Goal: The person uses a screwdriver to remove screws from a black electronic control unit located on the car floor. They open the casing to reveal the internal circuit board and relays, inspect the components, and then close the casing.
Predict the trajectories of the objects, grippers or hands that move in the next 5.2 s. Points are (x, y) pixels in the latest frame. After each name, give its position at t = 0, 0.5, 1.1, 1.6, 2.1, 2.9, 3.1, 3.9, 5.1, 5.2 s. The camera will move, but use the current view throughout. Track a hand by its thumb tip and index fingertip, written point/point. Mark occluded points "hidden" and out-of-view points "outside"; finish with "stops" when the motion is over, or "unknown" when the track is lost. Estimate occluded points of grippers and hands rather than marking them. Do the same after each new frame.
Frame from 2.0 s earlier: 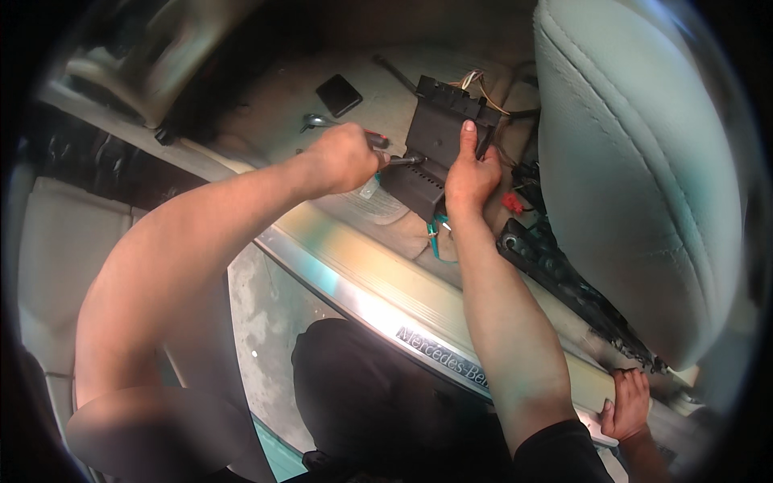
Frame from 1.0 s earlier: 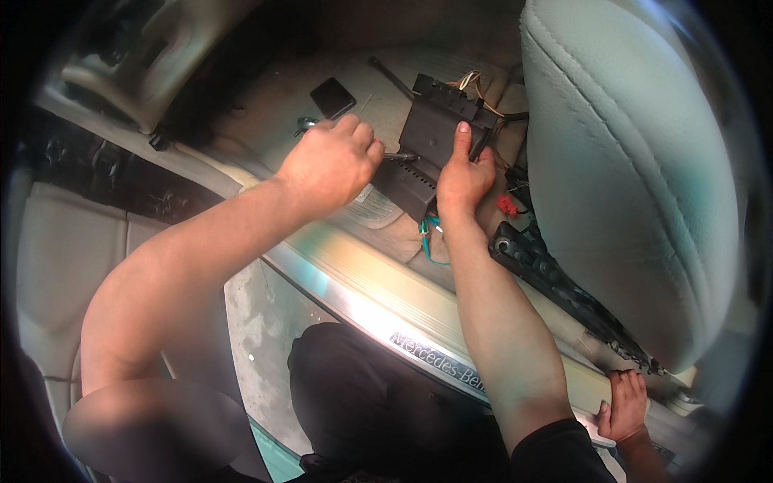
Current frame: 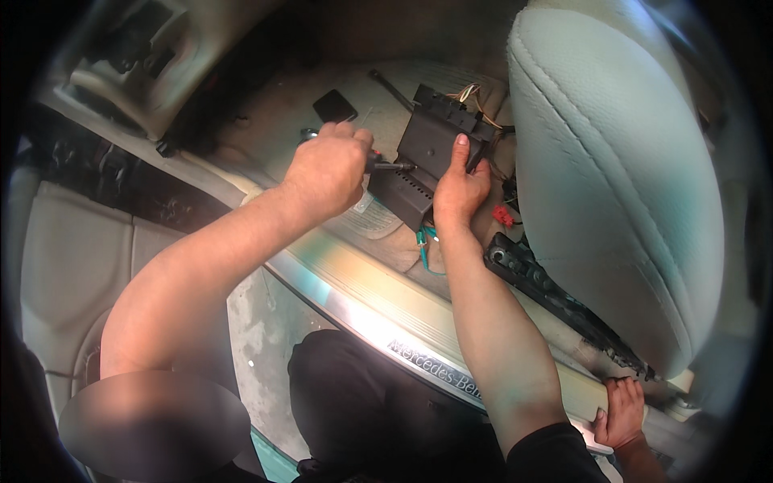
black electronic control unit: (432, 156) (435, 156) (432, 157) (430, 154) (435, 153) (433, 152) (434, 154) (447, 146) (436, 149) (439, 148)
black-handled screwdriver: (378, 165) (390, 166) (376, 170) (374, 165) (381, 160) (382, 156) (356, 153) (321, 165) stops
left hand: (373, 161)/(360, 144) (381, 171)/(361, 158) (375, 180)/(357, 184) (375, 156)/(348, 159) (376, 164)/(354, 159) (383, 161)/(397, 151) (357, 157)/(371, 147) (416, 165)/(413, 162) (404, 165)/(395, 150) (407, 164)/(399, 149)
right hand: (457, 142)/(463, 151) (462, 138)/(466, 145) (461, 138)/(465, 144) (461, 137)/(463, 145) (465, 139)/(466, 146) (465, 140)/(467, 148) (467, 140)/(469, 149) (470, 140)/(474, 161) stops

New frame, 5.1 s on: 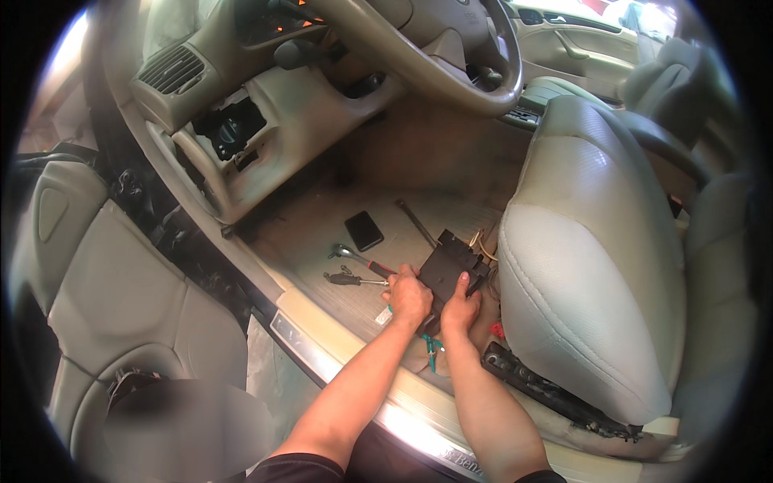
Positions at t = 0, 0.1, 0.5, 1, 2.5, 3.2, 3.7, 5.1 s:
black-handled screwdriver: (354, 280) (354, 280) (354, 280) (354, 280) (385, 281) (403, 279) (406, 281) (414, 277)
left hand: (419, 286)/(413, 273) (422, 286)/(417, 273) (426, 287)/(418, 272) (426, 288)/(420, 271) (365, 290)/(369, 280) (382, 285)/(385, 274) (387, 290)/(388, 278) (409, 284)/(399, 285)
right hand: (464, 273)/(473, 285) (465, 273)/(473, 284) (468, 273)/(473, 284) (467, 270)/(471, 285) (478, 270)/(489, 272) stops

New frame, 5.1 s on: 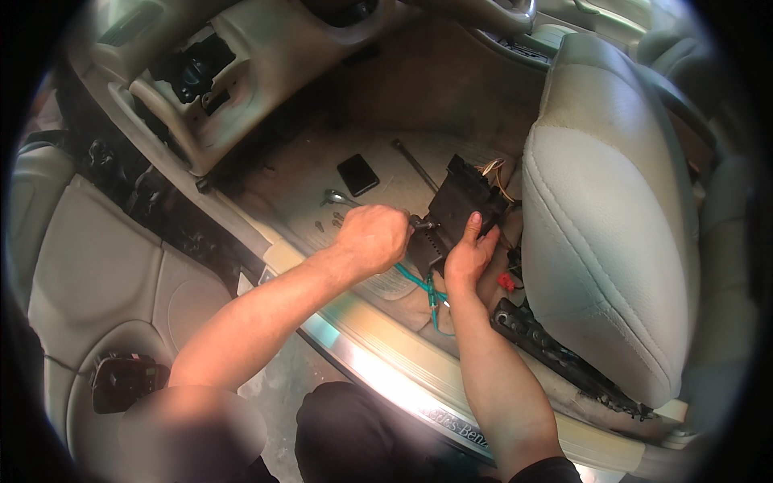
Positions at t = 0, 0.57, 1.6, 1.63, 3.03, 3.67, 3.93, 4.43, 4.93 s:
black electronic control unit: (454, 213) (452, 214) (453, 213) (451, 215) (454, 215) (455, 219) (449, 222) (428, 217) (425, 222)
black-handled screwdriver: (413, 222) (421, 221) (401, 221) (399, 220) (336, 229) stops
left hand: (407, 231)/(396, 231) (403, 230)/(406, 218) (401, 220)/(380, 214) (401, 219)/(382, 211) (433, 235)/(429, 231) (404, 214)/(395, 216) (389, 256)/(405, 210) (400, 195)/(398, 190) (407, 187)/(399, 180)
right hand: (475, 213)/(494, 217) (469, 215)/(487, 219) (473, 212)/(493, 224) (473, 213)/(494, 225) (480, 215)/(487, 219) (482, 216)/(496, 221) (483, 214)/(488, 218) (433, 239)/(459, 217) (439, 242)/(461, 218)

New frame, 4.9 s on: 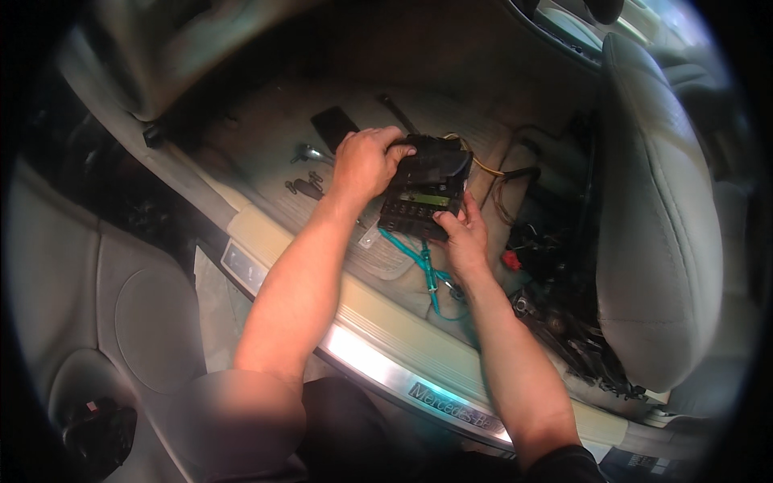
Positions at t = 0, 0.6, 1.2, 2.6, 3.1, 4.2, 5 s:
black electronic control unit: (425, 188) (424, 180) (424, 185) (426, 185) (438, 184) (413, 195) (437, 200)
left hand: (412, 147)/(400, 138) (423, 133)/(411, 120) (428, 150)/(413, 137) (397, 190)/(393, 160) (456, 191)/(428, 134) (449, 177)/(422, 170) (432, 147)/(413, 168)
right hand: (440, 213)/(460, 187) (444, 217)/(453, 190) (446, 229)/(458, 196) (432, 223)/(460, 200) (414, 221)/(453, 200) (420, 215)/(446, 194) (469, 207)/(470, 212)

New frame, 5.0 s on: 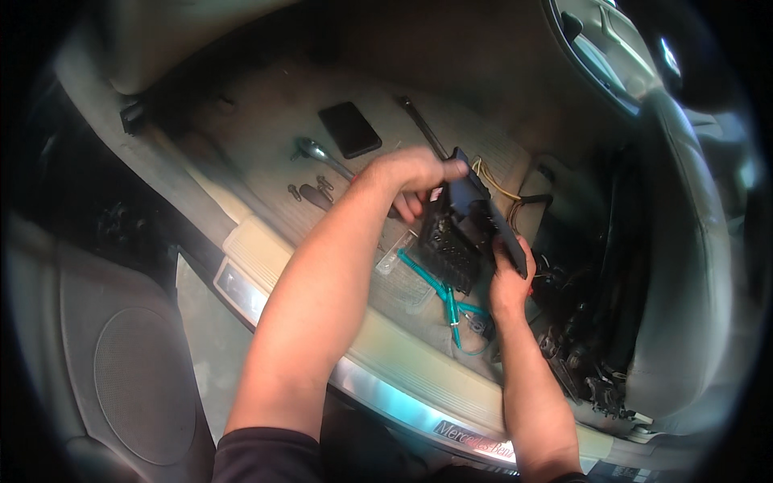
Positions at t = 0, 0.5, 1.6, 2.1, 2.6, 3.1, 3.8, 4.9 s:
black electronic control unit: (461, 226) (477, 230) (491, 241) (502, 246) (509, 247) (509, 248) (519, 250) (511, 257)
left hand: (466, 169)/(436, 186) (462, 236)/(468, 200) (483, 251)/(479, 210) (475, 250)/(475, 208) (476, 261)/(477, 205) (472, 255)/(475, 212) (476, 262)/(476, 211) (467, 250)/(466, 245)
right hand: (495, 237)/(494, 241) (522, 231)/(522, 240) (555, 221)/(545, 233) (553, 210)/(547, 227) (563, 214)/(559, 226) (561, 206)/(556, 227) (576, 208)/(571, 217) (569, 205)/(560, 212)

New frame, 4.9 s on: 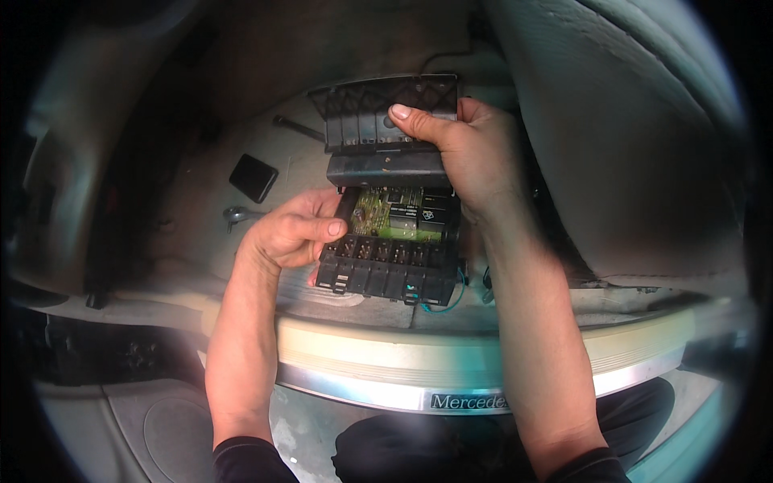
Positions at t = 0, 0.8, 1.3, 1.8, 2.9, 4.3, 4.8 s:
black electronic control unit: (391, 203) (398, 215) (394, 214) (392, 209) (383, 227) (357, 224) (359, 221)
left hand: (338, 228)/(368, 214) (362, 250)/(374, 204) (362, 256)/(366, 188) (358, 253)/(362, 186) (341, 304)/(371, 209) (331, 250)/(345, 218) (334, 257)/(343, 217)
right hand: (391, 111)/(406, 121) (396, 146)/(415, 143) (397, 145)/(418, 140) (390, 148)/(421, 142) (524, 227)/(502, 186) (344, 161)/(357, 153) (346, 183)/(378, 175)

